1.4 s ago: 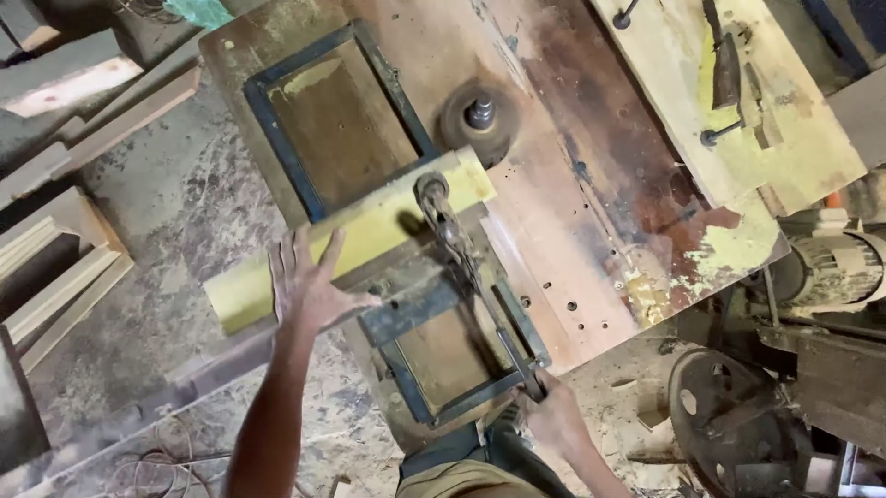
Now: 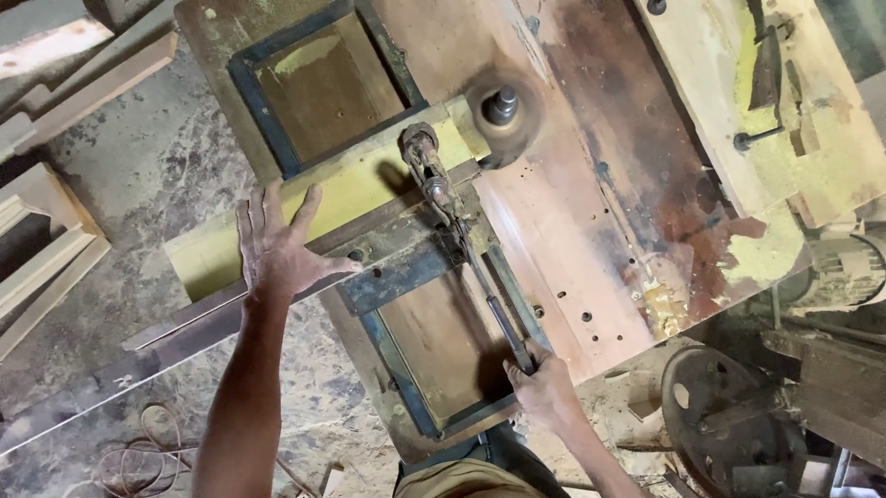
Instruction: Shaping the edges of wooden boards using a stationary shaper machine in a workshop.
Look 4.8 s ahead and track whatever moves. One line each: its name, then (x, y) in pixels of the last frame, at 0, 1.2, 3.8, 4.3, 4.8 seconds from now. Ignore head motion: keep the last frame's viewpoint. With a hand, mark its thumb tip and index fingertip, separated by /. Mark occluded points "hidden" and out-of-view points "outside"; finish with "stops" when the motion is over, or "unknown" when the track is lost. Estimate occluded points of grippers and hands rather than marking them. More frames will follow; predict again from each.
yellow wooden board: (332, 196) (402, 300) (398, 303) (393, 301) (393, 309)
metal sliding carriage with fence and clamp lever: (401, 246) (477, 360) (459, 348) (450, 365) (454, 364)
left hand: (364, 268)/(318, 187) (393, 372)/(373, 289) (371, 334)/(358, 287) (368, 334)/(354, 287) (416, 387)/(365, 296)
right hand: (512, 372)/(520, 343) (567, 481)/(569, 480) (603, 494)/(578, 484) outside (560, 469)/(569, 475)

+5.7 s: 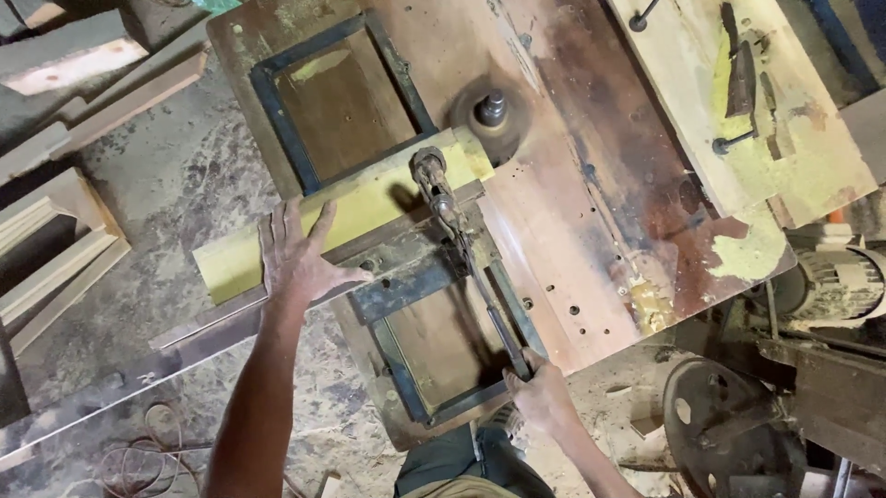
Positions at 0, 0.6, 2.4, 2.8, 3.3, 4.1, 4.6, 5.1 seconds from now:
yellow wooden board: (346, 214) (319, 169) (478, 495) outside outside (334, 344) (398, 313) (406, 311)
metal sliding carriage with fence and clamp lever: (413, 257) (392, 215) (441, 390) (441, 390) (441, 390) (454, 366) (457, 371) (455, 377)
left hand: (371, 279)/(331, 200) (349, 229)/(313, 158) outside outside outside (294, 338)/(278, 348) (363, 312)/(339, 312) (368, 311)/(345, 316)
right hand: (510, 379)/(518, 351) (477, 324)/(483, 334) outside outside outside outside outside outside/(592, 494)

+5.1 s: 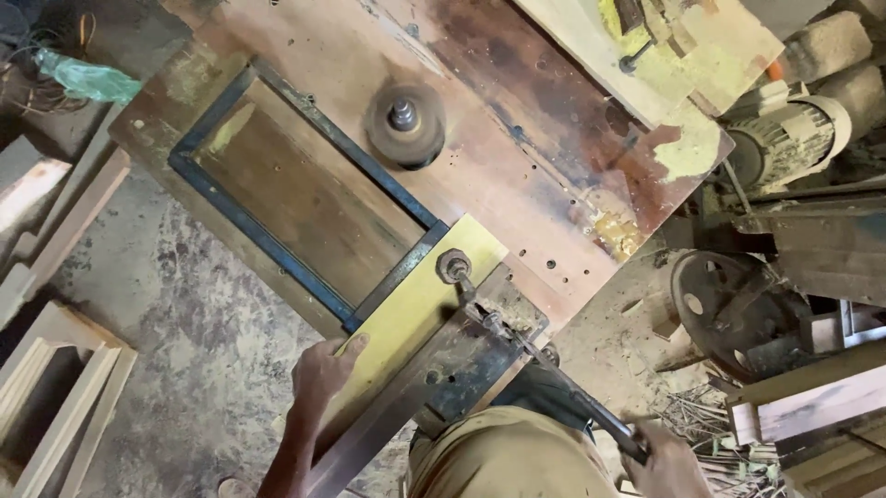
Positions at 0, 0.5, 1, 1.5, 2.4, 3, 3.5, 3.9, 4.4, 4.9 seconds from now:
yellow wooden board: (399, 321) (399, 323) (383, 332) (347, 302) (326, 289) (321, 282) (318, 279) (317, 276) (311, 273) (308, 274)
metal sliding carriage with fence and clamp lever: (468, 360) (474, 349) (457, 330) (418, 293) (401, 280) (397, 276) (393, 274) (392, 274) (387, 272) (384, 272)
left hand: (363, 336)/(347, 346) (369, 333)/(344, 329) (423, 355)/(359, 317) (388, 325)/(327, 291) (364, 309)/(304, 273) (359, 302)/(300, 267) (357, 299)/(298, 265) (354, 296)/(297, 265) (349, 292)/(292, 259) (347, 290)/(289, 260)
right hand: (625, 454)/(618, 416) (604, 420)/(608, 419) (579, 405)/(589, 397) (543, 373)/(547, 370) (529, 368)/(528, 375) (524, 369)/(524, 367) (519, 361)/(520, 366) (517, 366)/(520, 368) (514, 362)/(515, 365) (511, 357)/(515, 365)

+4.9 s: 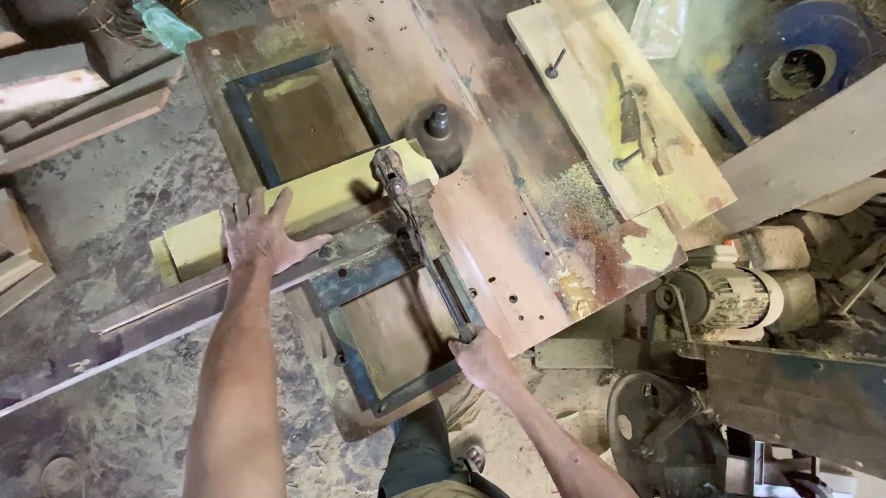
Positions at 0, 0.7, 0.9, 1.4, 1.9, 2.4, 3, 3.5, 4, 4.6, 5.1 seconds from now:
yellow wooden board: (299, 210) (299, 207) (299, 204) (297, 203) (294, 201) (294, 197) (293, 194) (292, 191) (289, 188) (283, 169) (346, 279)
metal sliding carriage with fence and clamp lever: (361, 250) (362, 247) (362, 245) (360, 242) (357, 240) (357, 237) (355, 234) (354, 232) (352, 230) (348, 212) (412, 336)
left hand: (326, 239)/(288, 192) (323, 236)/(286, 187) (322, 235)/(287, 186) (321, 234)/(285, 184) (320, 230)/(283, 181) (320, 227)/(283, 178) (318, 224)/(282, 174) (317, 222)/(280, 172) (315, 218)/(279, 169) (313, 201)/(274, 147) (334, 293)/(323, 257)
right hand: (451, 351)/(453, 360) (449, 346)/(455, 356) (446, 344)/(453, 355) (446, 342)/(453, 353) (445, 339)/(451, 348) (446, 335)/(451, 344) (442, 330)/(447, 341) (439, 328)/(444, 338) (439, 325)/(444, 335) (434, 311)/(435, 320) (528, 464)/(502, 428)

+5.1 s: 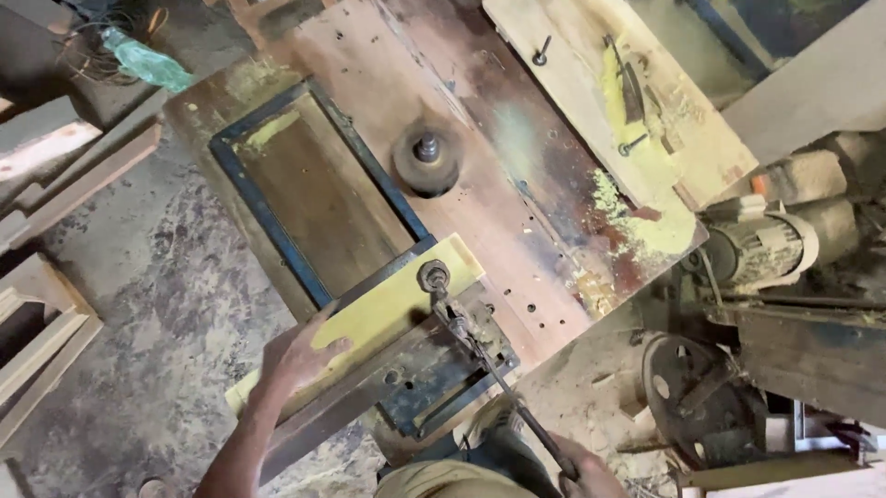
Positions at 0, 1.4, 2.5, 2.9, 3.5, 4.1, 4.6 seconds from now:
yellow wooden board: (360, 322) (362, 325) (317, 277) (313, 267) (307, 252) (299, 241) (292, 232)
metal sliding carriage with fence and clamp lever: (432, 367) (431, 359) (382, 311) (380, 300) (371, 285) (365, 273) (358, 261)
left hand: (350, 341)/(334, 302) (366, 341)/(326, 296) (349, 300)/(301, 258) (346, 291)/(299, 250) (338, 275)/(290, 235) (332, 263)/(285, 224) (324, 250)/(279, 211)
right hand: (560, 474)/(532, 438) (549, 446)/(546, 443) (490, 401)/(493, 364) (482, 389)/(484, 360) (468, 367)/(476, 347) (465, 360)/(467, 338) (448, 333)/(457, 324)

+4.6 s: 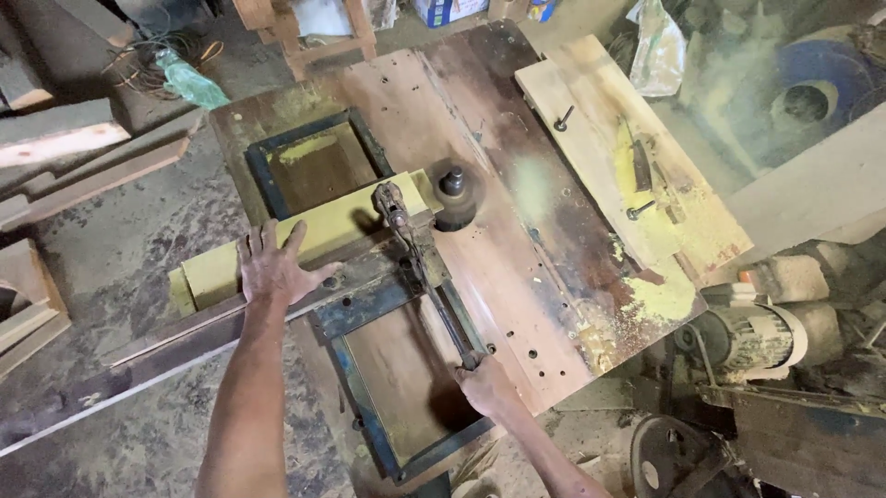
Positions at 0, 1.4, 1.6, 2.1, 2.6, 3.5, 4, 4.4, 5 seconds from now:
yellow wooden board: (310, 242) (379, 343) (380, 342) (379, 341) (370, 348) (336, 283) (333, 278) (331, 270) (329, 256)
metal sliding carriage with fence and clamp lever: (370, 279) (434, 405) (433, 405) (432, 405) (430, 399) (395, 326) (390, 320) (387, 312) (383, 301)
left hand: (338, 265)/(302, 221) (351, 359)/(341, 320) (354, 356)/(343, 320) (352, 358)/(343, 320) (397, 419)/(356, 337) (358, 337)/(324, 267) (355, 330)/(322, 262) (354, 322)/(320, 256) (350, 312)/(318, 246)
right hand: (450, 365)/(457, 360) outside outside outside outside (501, 444)/(492, 402) (493, 432)/(490, 393) (480, 417)/(485, 391) (466, 405)/(468, 413)

